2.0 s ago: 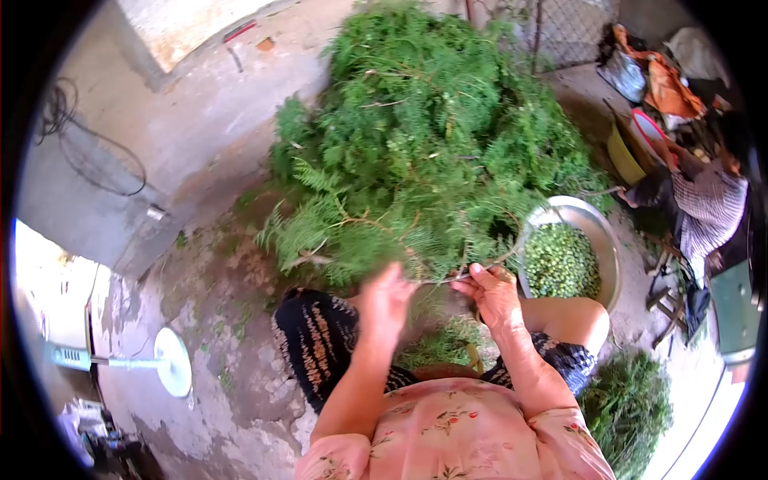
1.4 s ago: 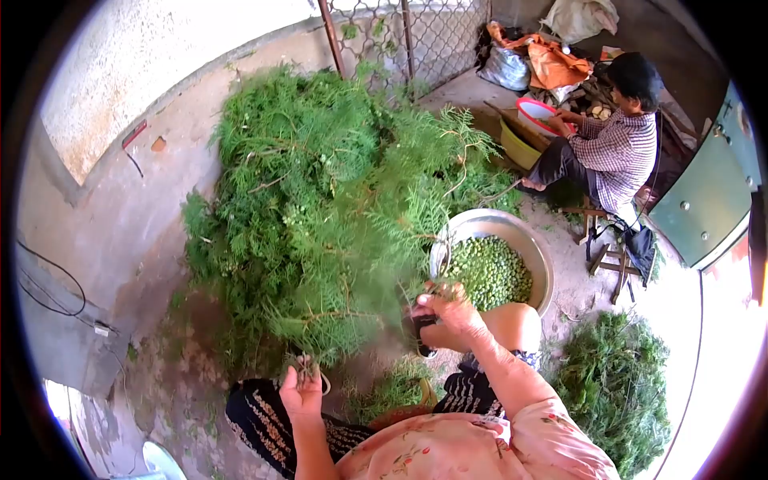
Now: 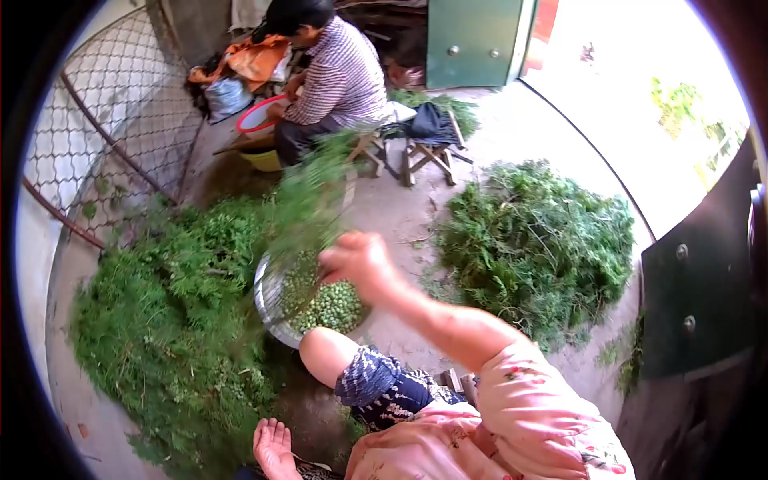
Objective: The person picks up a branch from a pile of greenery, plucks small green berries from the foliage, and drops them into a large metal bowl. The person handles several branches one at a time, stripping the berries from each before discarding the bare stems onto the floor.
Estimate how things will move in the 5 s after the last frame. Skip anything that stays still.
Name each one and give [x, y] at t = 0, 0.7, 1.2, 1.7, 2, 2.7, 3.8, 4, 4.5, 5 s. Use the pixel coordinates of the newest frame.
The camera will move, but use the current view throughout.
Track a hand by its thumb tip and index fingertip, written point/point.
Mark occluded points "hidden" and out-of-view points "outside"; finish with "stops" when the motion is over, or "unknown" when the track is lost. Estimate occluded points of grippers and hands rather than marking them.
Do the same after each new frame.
left hand: [262, 427]/[262, 420] [231, 429]/[231, 422] [189, 467]/[189, 463] [180, 473]/[180, 467] [183, 475]/[181, 467] outside/[184, 474] outside outside [285, 477]/[280, 478] [274, 469]/[272, 470]
right hand: [326, 251]/[328, 253] [445, 230]/[445, 225] [224, 360]/[221, 357] [289, 387]/[286, 382] [288, 392]/[288, 384] [279, 416]/[278, 412] [274, 435]/[275, 436] [295, 435]/[297, 434] [310, 437]/[312, 437] [310, 436]/[311, 436]

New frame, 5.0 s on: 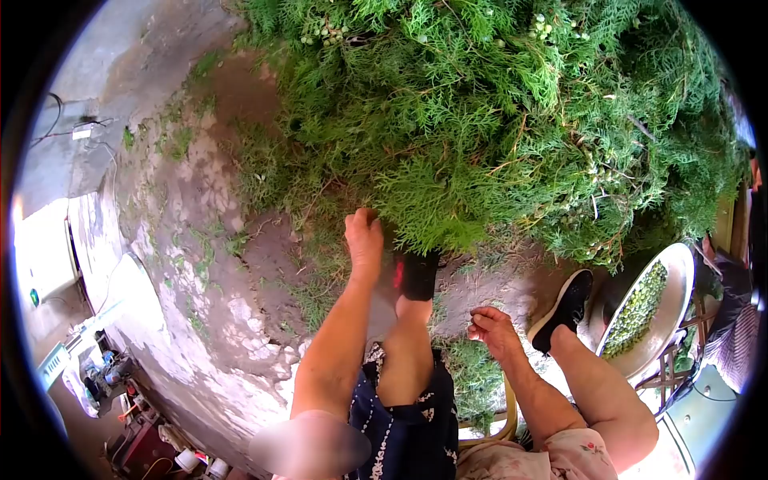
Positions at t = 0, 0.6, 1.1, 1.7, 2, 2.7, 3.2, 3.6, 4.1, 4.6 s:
small light-green cypress sprig: hidden hidden hidden hidden [324, 172] [334, 208] [576, 450] hidden [736, 358] hidden
left hand: [376, 221]/[371, 214] [419, 287]/[422, 280] [485, 332]/[494, 331] [378, 306]/[377, 284] [331, 237]/[303, 212] [311, 278]/[318, 290] outside unknown
right hand: [476, 316]/[472, 313] [466, 286]/[453, 289] [532, 273]/[502, 278] [679, 317]/[670, 303] [602, 304]/[594, 305] [532, 317]/[527, 315] [535, 452]/[522, 415] unknown

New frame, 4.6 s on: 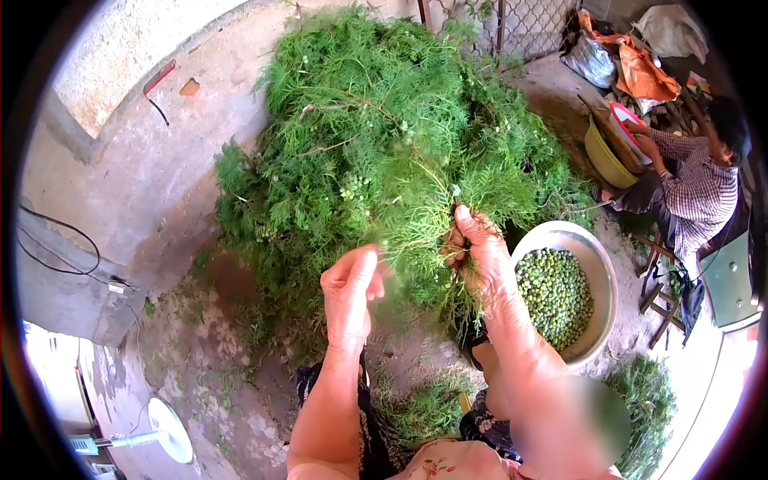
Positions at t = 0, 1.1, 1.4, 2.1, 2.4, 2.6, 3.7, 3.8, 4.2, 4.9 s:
small light-green cypress sprig: [446, 222] [439, 217] [439, 212] [437, 214] [441, 220] [432, 229] [417, 239] [417, 242] [417, 241] [422, 248]
left hand: [369, 254]/[379, 251] [321, 243]/[327, 242] [360, 241]/[365, 234] [391, 251]/[398, 253] [329, 237]/[341, 237] [312, 228]/[323, 226] [344, 238]/[356, 237] [361, 240]/[367, 241] [403, 254]/[393, 244] [362, 243]/[364, 231]
right hand: [461, 209]/[465, 224] [466, 206]/[471, 226] [440, 217]/[440, 225] [427, 226]/[426, 237] [435, 228]/[434, 234] [432, 228]/[433, 238] [409, 248]/[415, 255] [413, 247]/[421, 256] [411, 250]/[417, 253] [427, 261]/[402, 238]

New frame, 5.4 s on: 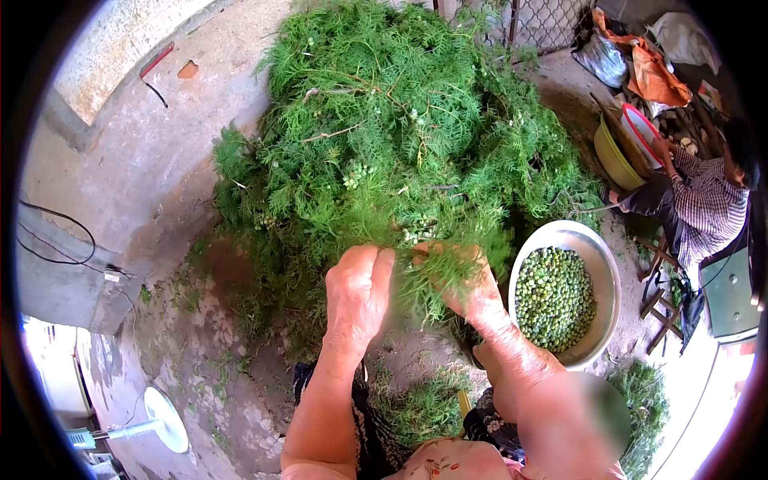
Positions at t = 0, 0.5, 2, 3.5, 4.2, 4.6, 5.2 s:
small light-green cypress sprig: [426, 250] [433, 242] [448, 227] [531, 246] [602, 432] [584, 443] hidden
handful of small green berries: hidden [344, 255] [299, 254] [315, 262] [520, 320] hidden hidden
left hand: [392, 250]/[382, 256] [327, 242]/[348, 240] [283, 234]/[301, 237] [290, 242]/[305, 241] [521, 290]/[526, 293] [617, 303]/[589, 290] [373, 298]/[382, 298]
right hand: [418, 277]/[415, 259] [448, 265]/[440, 251] [466, 243]/[472, 248] [519, 255]/[519, 239] [598, 441]/[602, 444] [580, 452]/[585, 453] [606, 433]/[611, 431]

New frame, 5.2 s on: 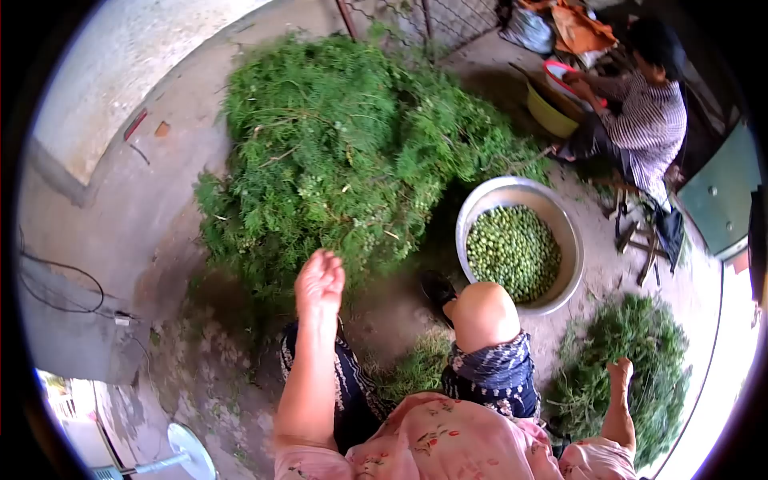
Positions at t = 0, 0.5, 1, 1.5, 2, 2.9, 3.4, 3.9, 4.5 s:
fan-shaped cypress branch with orange-brown stem: [306, 124] [306, 124] [306, 124] [313, 114] [268, 142] [247, 200] [269, 186] [264, 188] [272, 184]
left hand: [314, 253]/[320, 253] [269, 242]/[273, 241] [289, 228]/[294, 223] [277, 222]/[280, 218] [264, 213]/[268, 209] [281, 212]/[282, 212] [298, 208]/[300, 206] stops
right hand: [609, 366]/[614, 363] [429, 233]/[429, 219] [363, 172]/[365, 170] [346, 143]/[346, 150] [303, 188]/[305, 197] [307, 210]/[307, 200] [315, 205]/[313, 210] [303, 224]/[308, 213] [317, 204]/[315, 209]

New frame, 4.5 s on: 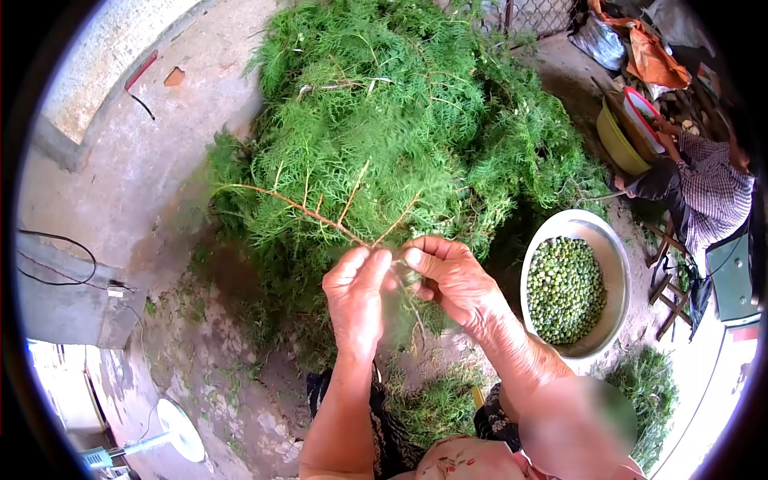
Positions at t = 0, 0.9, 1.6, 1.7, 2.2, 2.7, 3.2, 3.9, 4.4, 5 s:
fan-shaped cypress branch with orange-brown stem: [330, 194] [330, 194] [301, 215] [296, 215] [325, 204] [371, 188] [373, 187] [358, 172] [365, 179] [333, 200]
handful of small green berries: hidden [409, 265] [488, 239] [476, 249] [485, 246] [493, 244] [501, 242] [493, 250] [456, 283] [480, 251]
left hand: [387, 254]/[389, 254] [383, 259]/[377, 249] [316, 244]/[316, 238] [317, 246]/[316, 238] [348, 249]/[347, 241] [400, 258]/[402, 251] [402, 266]/[401, 259] [393, 264]/[390, 257] [408, 258]/[401, 238] [357, 249]/[351, 235]
right hand: [409, 251]/[403, 257] [415, 249]/[406, 242] [483, 199]/[470, 206] [459, 211]/[449, 219] [439, 230]/[435, 236] [480, 208]/[469, 222] [505, 196]/[500, 198] [491, 207]/[484, 203] [437, 238]/[426, 240] [482, 206]/[475, 222]

